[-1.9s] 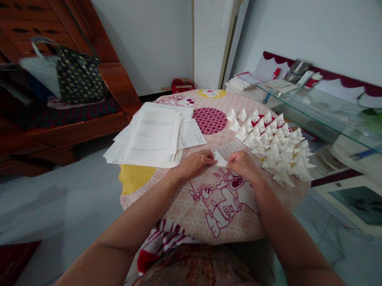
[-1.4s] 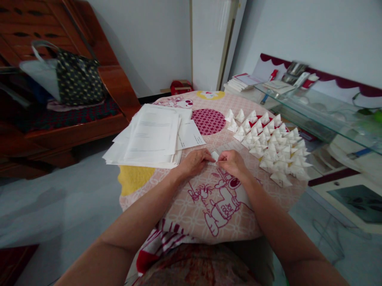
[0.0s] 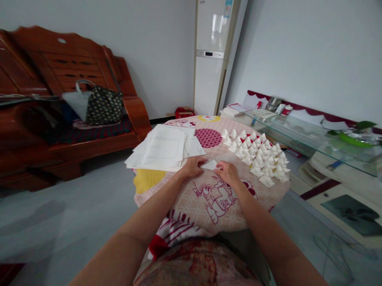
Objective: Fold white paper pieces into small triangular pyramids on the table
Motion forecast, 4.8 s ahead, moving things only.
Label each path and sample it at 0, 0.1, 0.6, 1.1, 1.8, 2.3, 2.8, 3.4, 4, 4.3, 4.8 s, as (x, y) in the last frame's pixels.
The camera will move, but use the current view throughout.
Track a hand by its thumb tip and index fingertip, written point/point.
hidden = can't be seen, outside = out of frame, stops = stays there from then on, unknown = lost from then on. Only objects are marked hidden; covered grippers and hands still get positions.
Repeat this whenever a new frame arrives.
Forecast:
small folded white paper: (210, 165) (210, 164) (211, 165) (211, 163) (211, 163) (212, 163) (215, 161) (216, 162) (219, 161) (214, 163) (215, 161)
left hand: (200, 171)/(208, 162) (202, 170)/(209, 160) (204, 169)/(209, 160) (206, 165)/(209, 161) (207, 166)/(210, 160) (209, 166)/(211, 160) (211, 164)/(214, 159) (208, 164)/(213, 157) (209, 156)/(211, 158) stops
right hand: (215, 170)/(216, 168) (215, 170)/(216, 167) (214, 170)/(215, 170) (214, 168)/(215, 170) (215, 166)/(215, 169) (218, 165)/(216, 166) (221, 161)/(217, 159) (217, 162)/(214, 160) (218, 162)/(218, 167) (215, 165)/(216, 169) (216, 162)/(216, 166)

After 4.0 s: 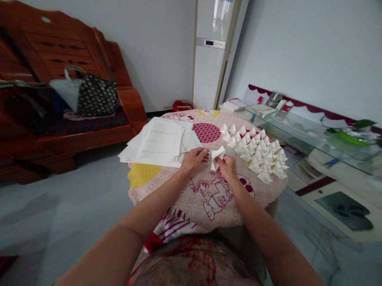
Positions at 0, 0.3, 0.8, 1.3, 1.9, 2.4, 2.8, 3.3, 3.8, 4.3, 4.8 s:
small folded white paper: (217, 156) (212, 159) (213, 157) (216, 154) (212, 153) (211, 157) (211, 162) stops
left hand: (207, 151)/(209, 153) (211, 151)/(210, 157) (208, 151)/(207, 154) (217, 158)/(217, 161) (207, 154)/(205, 157) (207, 155)/(209, 156) (209, 159)/(211, 159) (211, 161)/(212, 155) (211, 161)/(210, 160) (211, 158)/(212, 158) (209, 157)/(210, 155)
right hand: (216, 158)/(216, 163) (213, 161)/(213, 165) (213, 158)/(214, 161) (222, 159)/(218, 154) (221, 154)/(217, 156) (218, 154)/(215, 151) (216, 159)/(215, 160) (216, 157)/(216, 160) (214, 158)/(215, 162) (216, 159)/(216, 163) (219, 153)/(219, 163)

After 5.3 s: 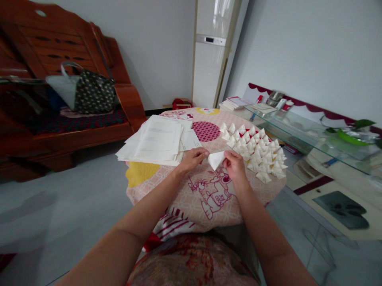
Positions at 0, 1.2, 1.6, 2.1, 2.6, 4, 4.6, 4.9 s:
small folded white paper: (215, 160) (208, 164) (211, 160) (212, 162) (211, 164) (211, 163) (208, 163) (209, 165)
left hand: (209, 154)/(205, 161) (210, 156)/(208, 159) (212, 162)/(212, 155) (209, 161)/(212, 155) (208, 161)/(210, 157) (210, 156)/(208, 162) (207, 153)/(204, 159) (205, 161)/(203, 165)
right hand: (224, 152)/(225, 159) (212, 158)/(208, 157) (216, 157)/(215, 160) (213, 157)/(213, 162) (212, 158)/(212, 163) (214, 156)/(218, 166) (212, 161)/(213, 165) (213, 165)/(213, 166)

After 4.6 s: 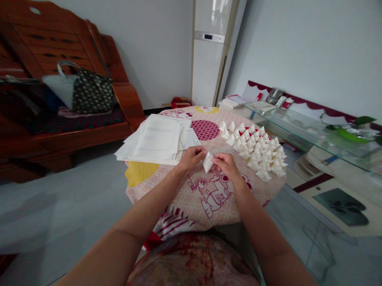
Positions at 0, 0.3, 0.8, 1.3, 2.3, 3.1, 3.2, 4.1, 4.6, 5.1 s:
small folded white paper: (208, 162) (208, 164) (209, 166) stops
left hand: (207, 152)/(203, 158) (205, 160)/(202, 164) (204, 162)/(204, 162) (204, 163)/(204, 161) (209, 170)/(212, 166) (209, 171)/(212, 167) (209, 171)/(212, 167) (207, 171)/(212, 164) stops
right hand: (212, 160)/(212, 164) (213, 164)/(213, 165) (214, 166)/(214, 164) (215, 167)/(213, 164) (219, 165)/(218, 163) (218, 168)/(219, 170) (216, 168)/(218, 169) (217, 170)/(218, 168) (216, 167)/(217, 168) (215, 166)/(219, 169)

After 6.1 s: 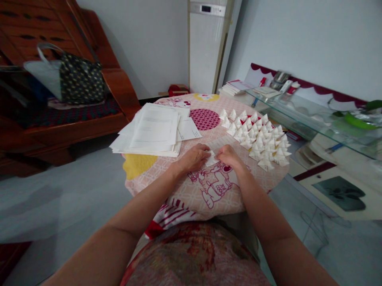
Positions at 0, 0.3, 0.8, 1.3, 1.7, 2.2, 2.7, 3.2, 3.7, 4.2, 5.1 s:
small folded white paper: (211, 159) (212, 157) (214, 159) (210, 159) (208, 160) (208, 158) (208, 159) (208, 159) (208, 159) (211, 158) (215, 151)
left hand: (205, 160)/(210, 160) (208, 164)/(212, 162) (208, 164)/(212, 162) (202, 160)/(206, 158) (203, 154)/(202, 151) (200, 156)/(203, 151) (203, 154)/(207, 152) (205, 156)/(209, 153) (204, 156)/(209, 154) (206, 158)/(209, 151) (213, 150)/(208, 154)
right hand: (216, 158)/(219, 160) (213, 160)/(218, 160) (221, 156)/(219, 156) (210, 155)/(210, 154) (209, 156)/(209, 154) (209, 156)/(209, 153) (209, 156)/(209, 154) (208, 162)/(208, 155) (209, 164)/(208, 156) (217, 157)/(215, 152) (222, 148)/(222, 152)

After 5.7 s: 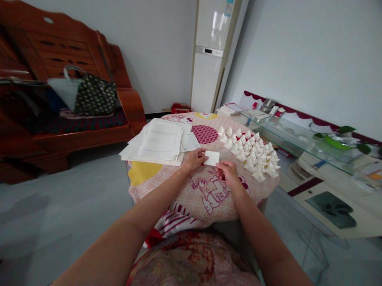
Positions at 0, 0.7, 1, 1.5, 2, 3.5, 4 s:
small folded white paper: (212, 158) (215, 163) (214, 165) (214, 166) stops
left hand: (209, 157)/(207, 154) (211, 167)/(214, 167) (211, 170)/(214, 169) (212, 170)/(214, 168) (209, 167)/(209, 170) (209, 162)/(206, 166) (209, 163)/(205, 163)

